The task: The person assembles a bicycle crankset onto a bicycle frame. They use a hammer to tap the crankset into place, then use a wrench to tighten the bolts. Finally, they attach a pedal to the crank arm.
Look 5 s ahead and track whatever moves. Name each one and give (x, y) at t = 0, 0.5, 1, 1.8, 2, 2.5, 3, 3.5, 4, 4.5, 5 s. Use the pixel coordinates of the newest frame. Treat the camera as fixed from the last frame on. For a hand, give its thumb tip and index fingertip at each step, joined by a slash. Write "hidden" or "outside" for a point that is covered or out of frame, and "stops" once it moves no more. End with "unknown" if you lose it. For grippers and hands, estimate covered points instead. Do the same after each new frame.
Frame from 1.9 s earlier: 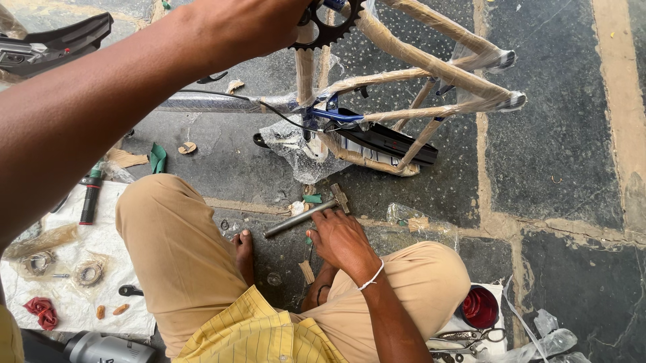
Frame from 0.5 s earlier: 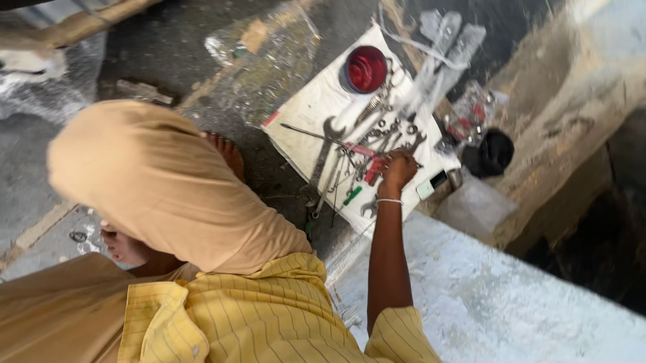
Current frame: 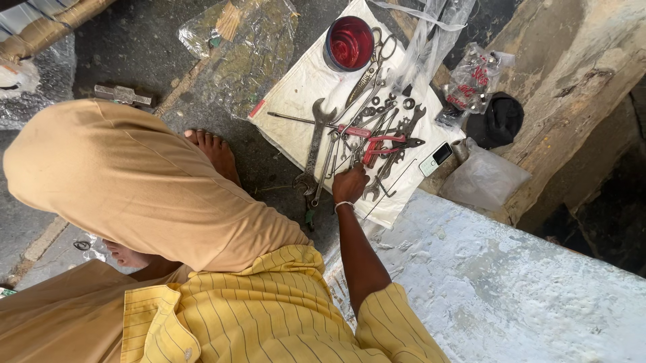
small silver wrench: (356, 161) (264, 118) outside outside outside outside outside outside outside outside outside
left hand: (173, 219)/(176, 222) outside outside outside outside outside outside outside outside outside outside
right hand: (348, 171)/(356, 165) (358, 126)/(359, 123) unknown

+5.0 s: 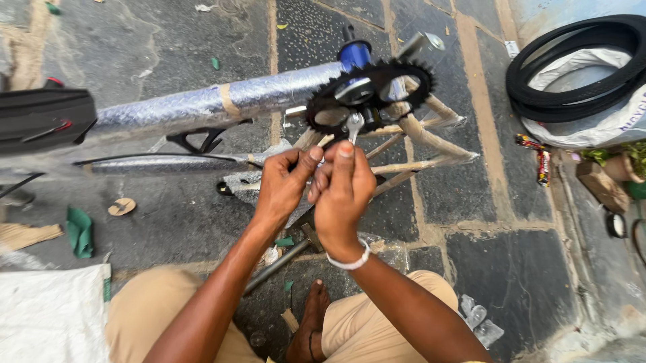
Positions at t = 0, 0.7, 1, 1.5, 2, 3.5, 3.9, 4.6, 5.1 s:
steel-handled hammer: (281, 261) (281, 261) (281, 261) (281, 263) (311, 245) (535, 38) (446, 62) (433, 78) (440, 92)
small silver wrench: (352, 138) (360, 244) (310, 226) (221, 250) (221, 250) hidden hidden hidden hidden
black chainring with crank arm: (368, 97) (371, 101) (374, 97) (374, 97) (374, 97) (336, 143) (330, 127) (327, 139) (356, 85)
left hand: (316, 152)/(317, 176) (291, 166)/(284, 168) (305, 278)/(294, 266) (183, 326)/(173, 315) outside (374, 132)/(361, 150) (304, 110)/(268, 139) (311, 130)/(277, 162) (348, 118)/(305, 129)
right hand: (349, 146)/(326, 164) (373, 243)/(359, 253) (313, 235)/(306, 243) (271, 244)/(271, 257) (292, 261)/(296, 262) (499, 91)/(511, 102) (430, 104)/(447, 117) (427, 114)/(444, 125) (432, 123)/(452, 134)

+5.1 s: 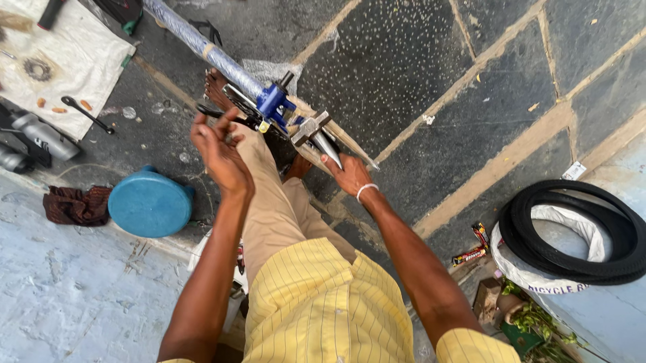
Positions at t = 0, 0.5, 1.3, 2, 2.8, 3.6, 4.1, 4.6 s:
steel-handled hammer: (326, 147) (322, 144) (322, 142) (330, 137) (316, 143) (315, 143) (321, 139) (329, 160)
left hand: (204, 125)/(207, 109) (273, 146)/(277, 146) (192, 107)/(215, 100) (243, 127)/(237, 125) (265, 133)/(264, 130) (232, 140)/(251, 139) (184, 92)/(198, 94) (211, 101)/(190, 95)
right hand: (322, 156)/(339, 171) (317, 153)/(335, 167) (318, 152)/(336, 165) (332, 151)/(345, 162) (315, 156)/(334, 170) (314, 156)/(332, 166) (323, 153)/(336, 164) (319, 163)/(329, 181)

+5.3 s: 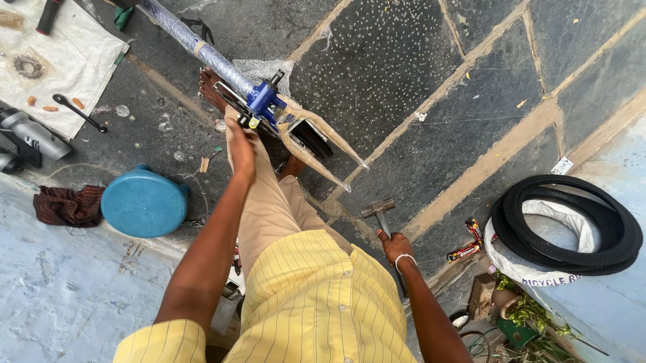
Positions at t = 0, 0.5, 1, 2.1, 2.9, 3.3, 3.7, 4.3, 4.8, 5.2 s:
steel-handled hammer: (386, 230) (365, 213) (315, 136) (311, 136) (312, 136) (312, 137) (334, 140) (374, 203) (378, 246) (366, 223)
left hand: (224, 116)/(254, 127) (209, 100)/(236, 120) (178, 93)/(216, 92) (195, 103)/(224, 100) (241, 117)/(260, 123) (203, 89)/(212, 90) (217, 90)/(213, 95) (253, 132)/(277, 146) (243, 115)/(250, 126) (231, 116)/(256, 131)
right hand: (378, 228)/(385, 247) (359, 217)/(369, 235) (313, 150)/(331, 165) (310, 151)/(329, 163) (310, 151)/(327, 164) (310, 151)/(327, 163) (320, 144)/(329, 164) (366, 204)/(376, 220) (368, 246)/(384, 247) (356, 223)/(368, 237)

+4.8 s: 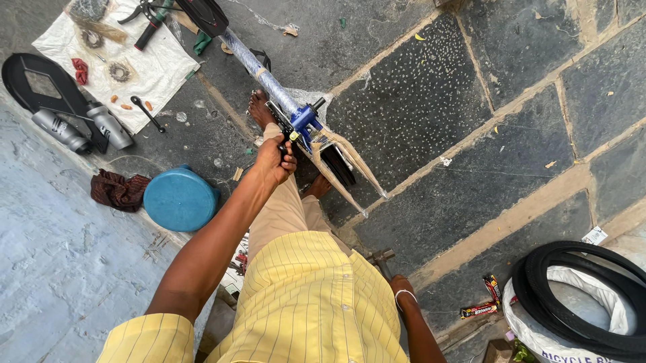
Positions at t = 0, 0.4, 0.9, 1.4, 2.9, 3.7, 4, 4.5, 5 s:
steel-handled hammer: (387, 274) (378, 249) (355, 258) (282, 197) (272, 139) stops
single black crank arm: (147, 114) (147, 114) (147, 114) (147, 114) (146, 112) (322, 61) (336, 85) (327, 92) (324, 98)
left hand: (283, 131)/(288, 141) (274, 130)/(292, 145) (266, 200)/(265, 213) (179, 237)/(187, 236) (156, 111)/(149, 107) (333, 54)/(340, 53) (338, 79)/(345, 76) (326, 84)/(334, 83) (326, 90)/(333, 85)
right hand: (377, 274)/(393, 279) (369, 248)/(378, 265) (349, 264)/(356, 270) (284, 218)/(294, 216) (268, 173)/(277, 172) (251, 156)/(260, 155) stops

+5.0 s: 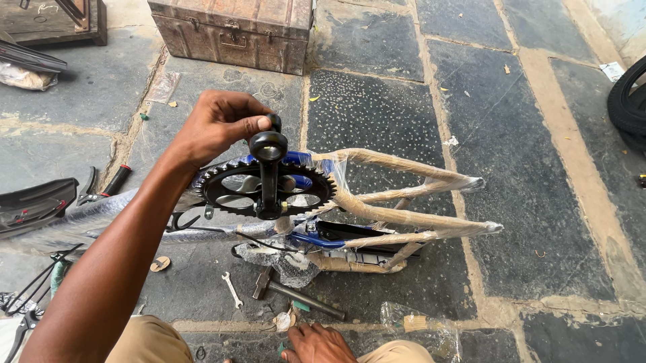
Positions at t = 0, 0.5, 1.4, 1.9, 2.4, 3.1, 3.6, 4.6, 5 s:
small metal cotter pin: hidden hidden hidden outside outside outside outside (292, 130) (287, 127)
left hand: (269, 125)/(271, 119) (191, 114)/(208, 117) outside outside outside (278, 349)/outside (269, 349)/(283, 361) (264, 123)/(266, 119) (258, 116)/(256, 114)
right hand: (283, 350)/(296, 335) (305, 343)/(311, 327) outside/(357, 348) outside outside outside outside (301, 131)/(300, 125) (295, 129)/(292, 123)

